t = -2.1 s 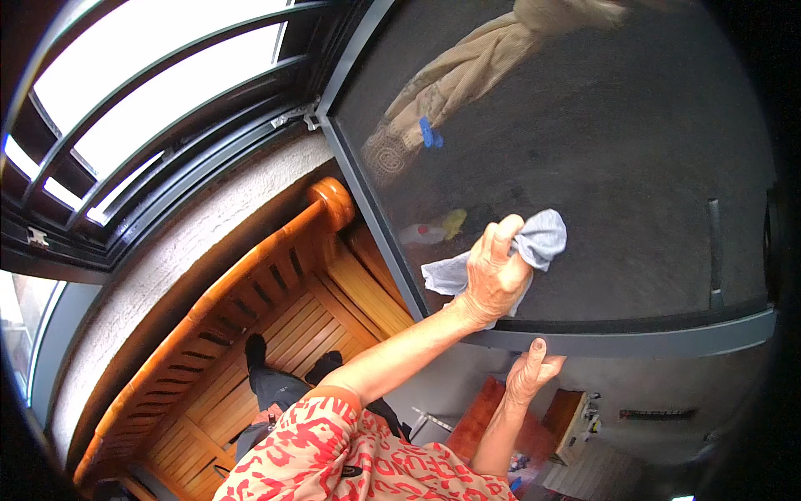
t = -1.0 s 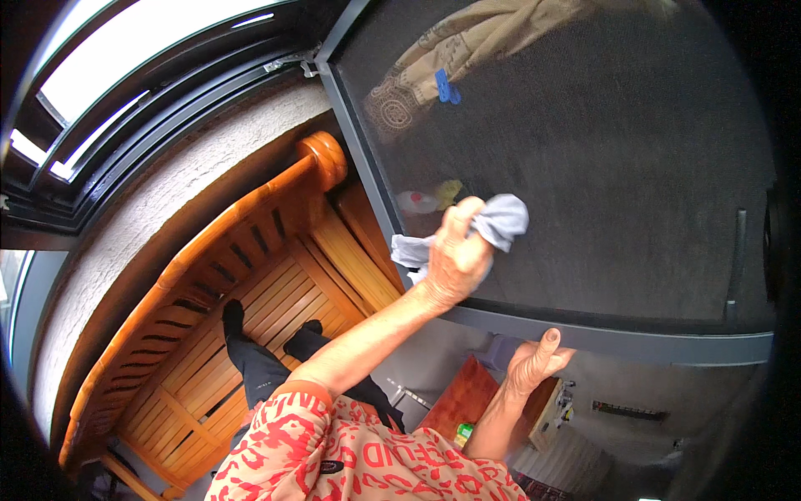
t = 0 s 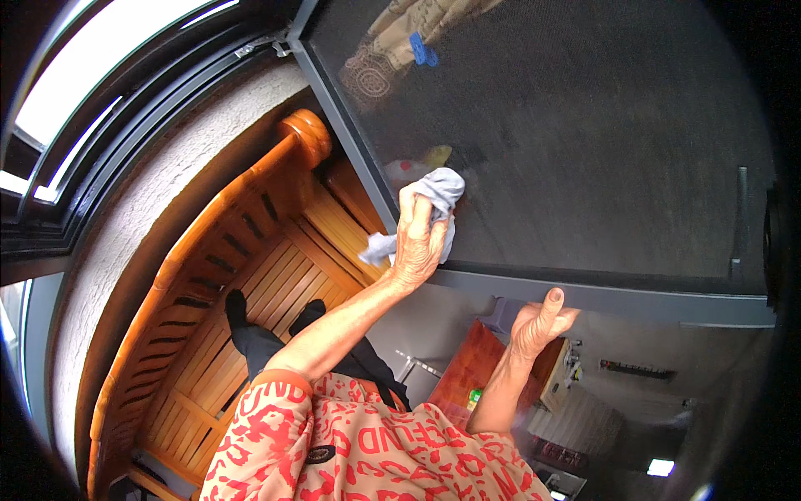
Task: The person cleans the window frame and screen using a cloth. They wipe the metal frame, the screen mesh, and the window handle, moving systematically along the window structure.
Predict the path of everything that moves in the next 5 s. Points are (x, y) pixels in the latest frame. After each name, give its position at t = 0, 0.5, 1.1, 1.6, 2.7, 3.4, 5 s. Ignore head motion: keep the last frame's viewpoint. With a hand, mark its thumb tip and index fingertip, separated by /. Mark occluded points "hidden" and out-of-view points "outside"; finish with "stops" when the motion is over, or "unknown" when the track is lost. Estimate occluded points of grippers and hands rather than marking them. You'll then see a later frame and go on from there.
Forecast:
light grey-blue cloth: (434, 200) (494, 234) (405, 217) (427, 219) (308, 55) (334, 104) (421, 246)
grey-framed mesh window screen: (551, 138) (560, 147) (548, 126) (525, 115) (516, 113) (508, 128) (537, 156)
left hand: (445, 212)/(446, 190) (481, 254)/(491, 242) (404, 228)/(416, 213) (423, 230)/(434, 216) (324, 61)/(305, 46) (354, 109)/(322, 96) (417, 260)/(422, 248)
right hand: (556, 290)/(584, 270) (560, 289)/(585, 269) (571, 248)/(586, 229) (574, 252)/(579, 247) (574, 279)/(586, 267) (574, 271)/(584, 257) (557, 260)/(568, 247)

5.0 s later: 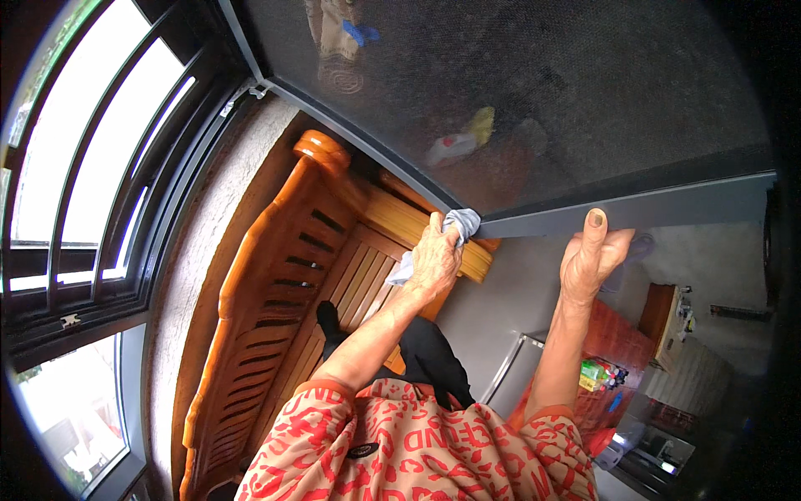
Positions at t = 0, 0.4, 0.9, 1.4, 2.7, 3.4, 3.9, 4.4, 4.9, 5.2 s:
light grey-blue cloth: (458, 228) (437, 238) (455, 256) (477, 260) (461, 227) (454, 228) (382, 174) (302, 109) (283, 86) (295, 96)
grey-framed mesh window screen: (526, 88) (531, 88) (521, 86) (503, 90) (504, 99) (501, 86) (491, 65) (479, 61) (488, 52) (498, 50)
left hand: (457, 244)/(459, 230) (449, 249)/(443, 234) (465, 257)/(463, 243) (466, 232)/(471, 215) (464, 245)/(460, 236) (457, 241)/(451, 232) (399, 174)/(383, 171) (315, 108)/(301, 103) (303, 87)/(283, 81) (318, 100)/(297, 91)
right hand: (593, 215)/(611, 193) (588, 219)/(612, 192) (592, 219)/(616, 195) (600, 221)/(622, 192) (597, 217)/(617, 186) (599, 214)/(614, 193) (609, 227)/(629, 206) (616, 233)/(640, 206) (616, 235)/(641, 208) (617, 234)/(642, 212)

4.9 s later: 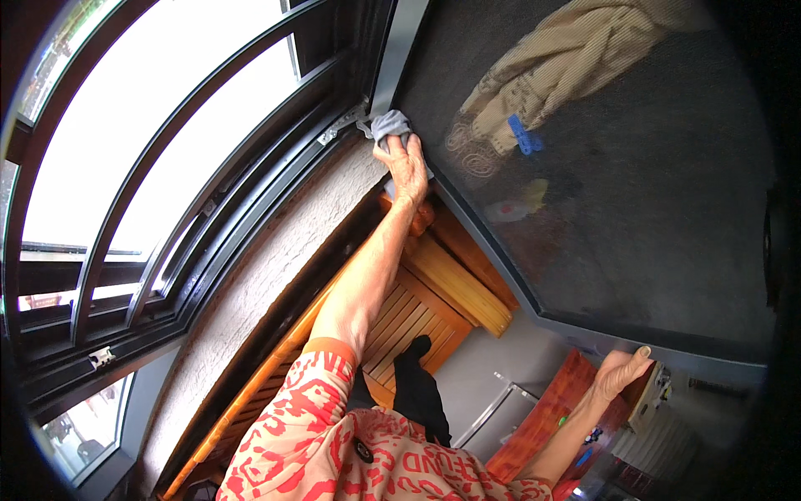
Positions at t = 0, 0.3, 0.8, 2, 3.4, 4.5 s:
light grey-blue cloth: (392, 128) (402, 143) (393, 138) (401, 147) hidden (388, 36)
grey-framed mesh window screen: (595, 169) (602, 170) (602, 152) (614, 103) (656, 76) (630, 83)
left hand: (414, 138)/(392, 121) (425, 155)/(405, 138) (412, 150)/(393, 129) (407, 151)/(398, 142) unknown
right hand: (647, 349)/(665, 328) (646, 348)/(664, 329) (646, 349)/(661, 329) (630, 340)/(639, 309) (616, 323)/(636, 301) (624, 332)/(628, 319)

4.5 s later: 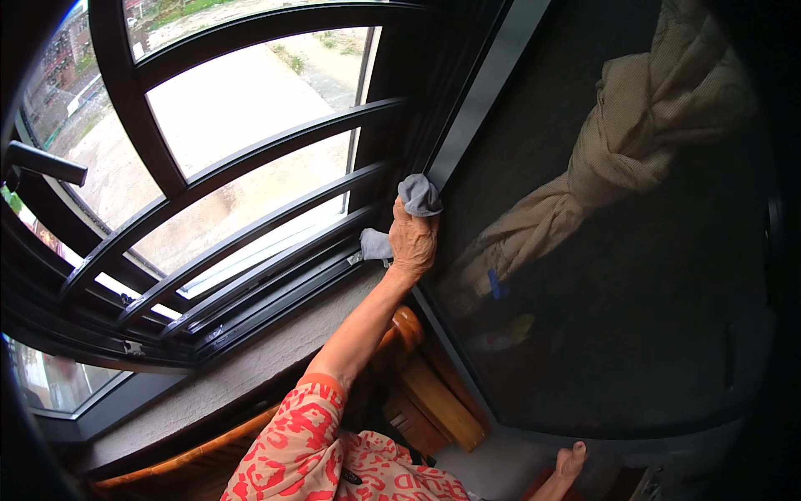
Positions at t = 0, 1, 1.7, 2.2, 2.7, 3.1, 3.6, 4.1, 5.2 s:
light grey-blue cloth: (417, 197) (405, 226) (388, 241) (395, 269) (424, 186) (434, 167) (496, 36) (471, 83) (500, 24)
grey-framed mesh window screen: (607, 232) (571, 251) (556, 252) (548, 250) (604, 225) (629, 202) (647, 184) (656, 185) (647, 188)
left hand: (432, 215)/(417, 186) (420, 237)/(411, 223) (390, 246)/(391, 241) (399, 268)/(391, 271) (440, 200)/(430, 179) (447, 183)/(440, 162) (513, 62)/(499, 47) (487, 103)/(473, 87) (525, 44)/(493, 39)
right hand: (577, 442)/(584, 433) (572, 457)/(586, 431) (574, 464)/(589, 426) (574, 466)/(588, 427) (575, 459)/(589, 427) (574, 451)/(586, 424) (575, 441)/(586, 419) (573, 428)/(584, 410) (572, 425)/(585, 410)

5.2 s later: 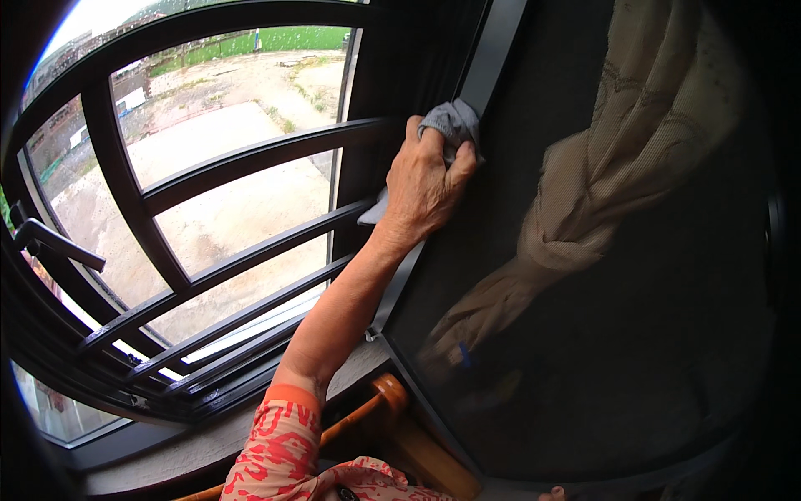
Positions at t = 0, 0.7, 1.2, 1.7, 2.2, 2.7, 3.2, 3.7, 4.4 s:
light grey-blue cloth: (451, 128) (396, 256) (391, 376) (466, 183) (404, 229) (383, 180) (265, 226) (319, 212) (322, 212)
grey-framed mesh window screen: (595, 257) (569, 308) stops
left hand: (472, 147)/(446, 141) (409, 268)/(392, 266) (379, 366)/(395, 360) (221, 312)/(207, 294) (197, 279)/(173, 276) (213, 282)/(179, 278) (207, 283)/(188, 274) (209, 285)/(180, 277) (213, 285)/(187, 276)
right hand: (554, 468)/(569, 453) (562, 478)/(598, 482) (362, 420)/(382, 390) (462, 215)/(467, 183) (393, 248)/(389, 240) (376, 204)/(391, 172) (262, 254)/(260, 231) (305, 238)/(311, 211) (308, 234)/(318, 206)

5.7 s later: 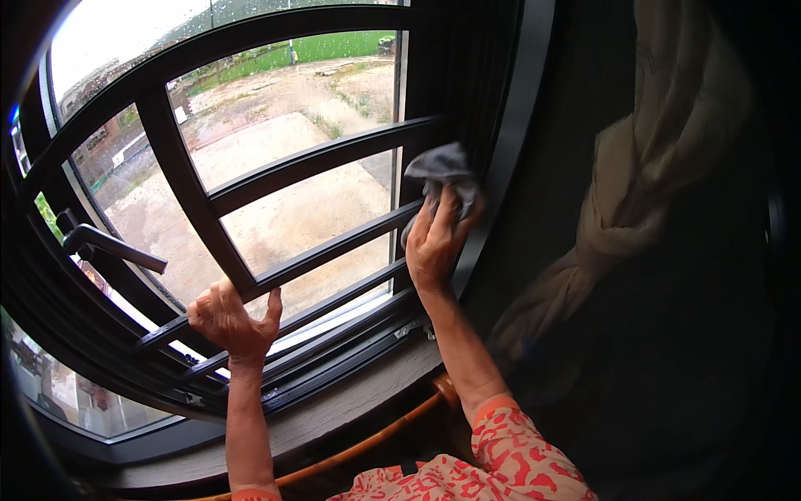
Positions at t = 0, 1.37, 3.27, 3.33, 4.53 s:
light grey-blue cloth: (443, 175) (444, 174) (455, 141) (449, 140) (332, 150)
left hand: (274, 286)/(235, 283) (279, 286)/(239, 282) (286, 285)/(248, 279) (286, 285)/(248, 278) (295, 284)/(259, 275)
right hand: (429, 199)/(447, 175) (439, 190)/(434, 163) (456, 115)/(450, 111) (449, 120)/(442, 111) (306, 170)/(328, 137)

